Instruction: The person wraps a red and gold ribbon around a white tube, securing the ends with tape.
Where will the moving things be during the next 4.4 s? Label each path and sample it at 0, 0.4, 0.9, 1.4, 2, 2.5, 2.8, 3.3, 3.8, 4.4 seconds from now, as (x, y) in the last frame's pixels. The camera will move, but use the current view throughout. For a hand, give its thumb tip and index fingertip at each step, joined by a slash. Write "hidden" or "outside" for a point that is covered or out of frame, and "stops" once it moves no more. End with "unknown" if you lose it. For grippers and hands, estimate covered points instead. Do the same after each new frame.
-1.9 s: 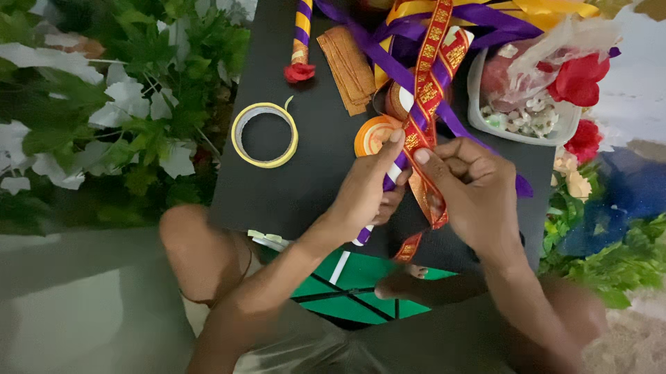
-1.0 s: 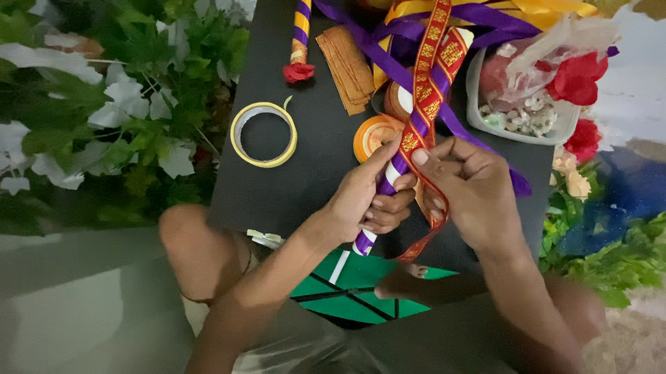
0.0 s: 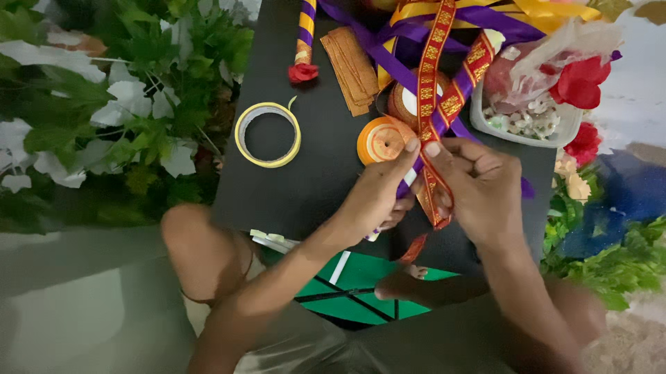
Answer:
white tube with purple spiral stripe: (433, 135) (421, 130) (418, 131) (424, 134) (432, 127) (416, 120) (418, 124) (423, 125) (425, 128) (441, 112)
red and gold patterned ribbon: (428, 145) (421, 147) (415, 145) (417, 148) (424, 141) (411, 144) (411, 143) (410, 149) (411, 151) (421, 141)
left hand: (414, 142)/(417, 190) (402, 130)/(405, 186) (396, 131)/(397, 185) (399, 133)/(395, 192) (409, 139)/(413, 189) (393, 123)/(397, 181) (393, 127)/(394, 181) (393, 132)/(389, 186) (397, 134)/(401, 193) (406, 141)/(405, 187)
right hand: (430, 146)/(424, 152) (424, 155)/(419, 162) (424, 157)/(420, 163) (419, 160)/(410, 161) (425, 154)/(416, 156) (425, 157)/(416, 164) (422, 159)/(413, 164) (422, 164)/(417, 161) (421, 163)/(410, 159) (429, 152)/(422, 153)

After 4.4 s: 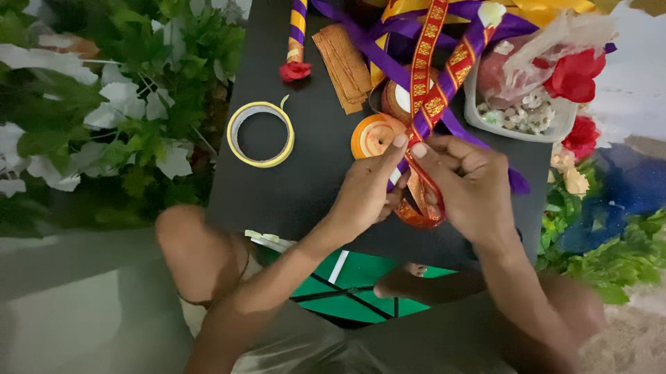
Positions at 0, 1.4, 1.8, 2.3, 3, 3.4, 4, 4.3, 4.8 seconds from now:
white tube with purple spiral stripe: (433, 109) (417, 106) (415, 110) (430, 113) (420, 97) (411, 98) (418, 106) (422, 109) (442, 101)
red and gold patterned ribbon: (414, 139) (404, 144) (400, 147) (414, 146) (408, 143) (399, 139) (400, 145) (401, 150) (416, 144)
left hand: (399, 140)/(399, 186) (385, 123)/(387, 182) (382, 127)/(380, 185) (399, 133)/(418, 193) (393, 134)/(400, 184) (383, 123)/(388, 176) (385, 132)/(384, 183) (385, 136)/(383, 186) (398, 132)/(419, 180)
right hand: (422, 150)/(415, 151) (417, 161)/(415, 164) (407, 158)/(403, 154) (418, 159)/(410, 154) (414, 154)/(412, 155) (414, 159)/(408, 158) (413, 162)/(408, 164) (406, 162)/(397, 160) (420, 153)/(415, 149)

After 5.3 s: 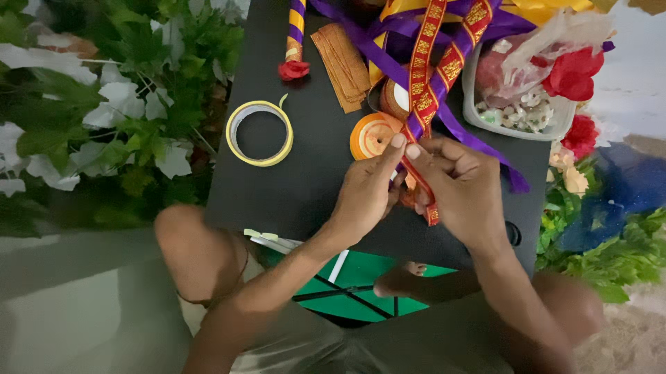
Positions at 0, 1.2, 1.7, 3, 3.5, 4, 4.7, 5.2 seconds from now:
white tube with purple spiral stripe: (437, 91) (428, 102) (402, 109) (380, 118) (366, 116) (326, 102) (339, 120) (340, 126)
red and gold patterned ribbon: (410, 138) (402, 145) (396, 139) (385, 147) (380, 145) (364, 128) (373, 134) (367, 135)
left hand: (398, 140)/(397, 186) (386, 132)/(387, 186) (411, 161)/(395, 159) (393, 160)/(401, 168) (397, 171)/(394, 166) (394, 142)/(388, 121) (398, 141)/(398, 124) (386, 137)/(384, 122)
right hand: (413, 156)/(407, 154) (408, 159)/(400, 158) (403, 178)/(397, 174) (407, 183)/(408, 194) (414, 174)/(412, 165) (419, 142)/(401, 151) (420, 145)/(431, 130) (414, 139)/(423, 127)

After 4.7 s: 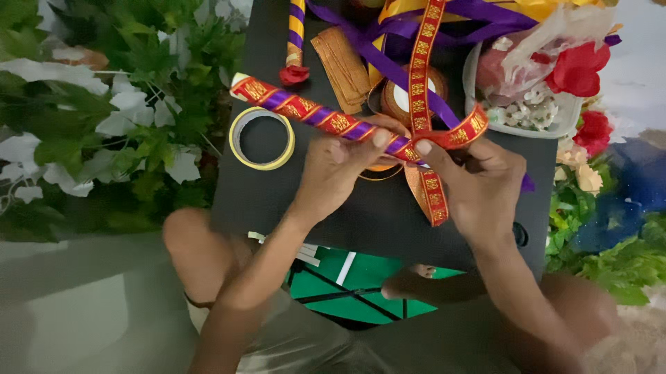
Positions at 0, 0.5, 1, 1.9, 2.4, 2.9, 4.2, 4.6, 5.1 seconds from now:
white tube with purple spiral stripe: (338, 124) (339, 129) (337, 131) (347, 132) (348, 136) (341, 137) (339, 144) (344, 133) (342, 133)
red and gold patterned ribbon: (373, 136) (366, 137) (350, 134) (353, 134) (356, 137) (358, 139) (358, 148) (356, 136) (353, 138)
left hand: (396, 143)/(397, 126) (385, 139)/(383, 124) (384, 144)/(389, 129) (390, 138)/(381, 131) (387, 150)/(385, 136) (385, 149)/(387, 131) (383, 158)/(386, 141) (396, 139)/(390, 133) (387, 149)/(385, 136)
right hand: (420, 146)/(431, 131) (414, 141)/(423, 128) (416, 144)/(424, 125) (422, 149)/(426, 141) (427, 148)/(429, 154) (430, 148)/(433, 145) (426, 154)/(427, 162) (433, 150)/(434, 153) (427, 147)/(430, 159)

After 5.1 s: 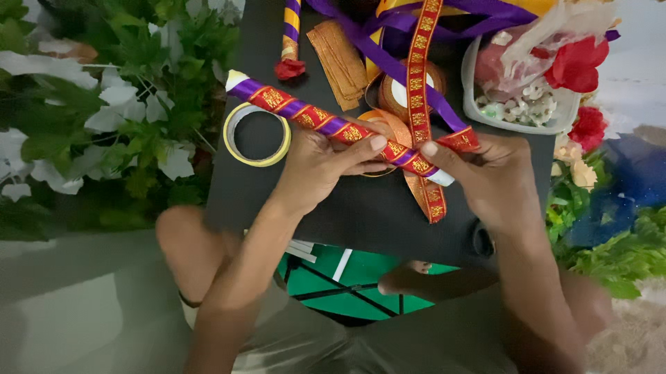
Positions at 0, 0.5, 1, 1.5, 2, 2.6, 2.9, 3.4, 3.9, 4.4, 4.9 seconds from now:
white tube with purple spiral stripe: (340, 129) (338, 131) (341, 128) (333, 131) (327, 140) (330, 131) (325, 135) (320, 145) (329, 142) (318, 147) (346, 118)
red and gold patterned ribbon: (352, 134) (356, 139) (358, 132) (359, 138) (356, 146) (354, 139) (356, 142) (355, 151) (353, 144) (328, 148) (338, 116)
left hand: (386, 146)/(384, 132) (387, 154)/(388, 134) (392, 142)/(389, 134) (387, 153)/(388, 136) (381, 153)/(382, 134) (396, 150)/(394, 135) (391, 154)/(390, 137) (391, 163)/(390, 142) (398, 146)/(391, 143) (395, 165)/(390, 141) (400, 188)/(395, 173)
right hand: (426, 143)/(429, 155) (421, 154)/(425, 161) (424, 148)/(432, 152) (432, 154)/(435, 155) (426, 148)/(431, 153) (423, 145)/(431, 150) (424, 146)/(426, 147) (424, 153)/(422, 152) (417, 142)/(418, 137) (414, 162)/(414, 145) (427, 150)/(433, 135)

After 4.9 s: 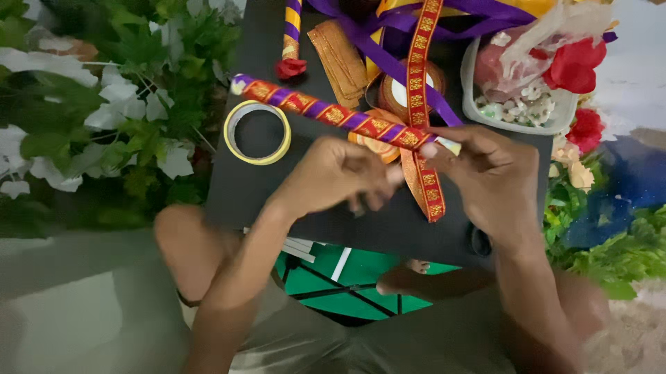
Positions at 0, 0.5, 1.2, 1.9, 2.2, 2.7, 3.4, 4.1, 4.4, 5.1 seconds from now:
white tube with purple spiral stripe: (346, 117) (325, 159) (321, 166) (282, 156) (216, 149) (216, 150) (248, 162) (283, 166) stops
red and gold patterned ribbon: (337, 115) (325, 159) (321, 166) (282, 156) (216, 149) (216, 150) (248, 162) (283, 166) stops
small pale yellow piece of tape: hidden hidden hidden (275, 234) (275, 234) (279, 232) (338, 224) (375, 162) stops
left hand: (399, 187)/(394, 172) (389, 178)/(390, 149) (398, 187)/(387, 163) (355, 157)/(347, 151) (273, 132)/(284, 124) (278, 138)/(277, 119) (323, 156)/(301, 162) (363, 169)/(329, 186) (365, 170)/(336, 186) (366, 168)/(323, 186)
right hand: (426, 150)/(432, 135) (398, 177)/(401, 153) (403, 176)/(399, 159) (393, 166)/(392, 148) (301, 255)/(300, 249) (285, 239)/(282, 239) (343, 226)/(350, 225) (381, 167)/(389, 169) (381, 167)/(388, 169) (382, 163)/(387, 163)

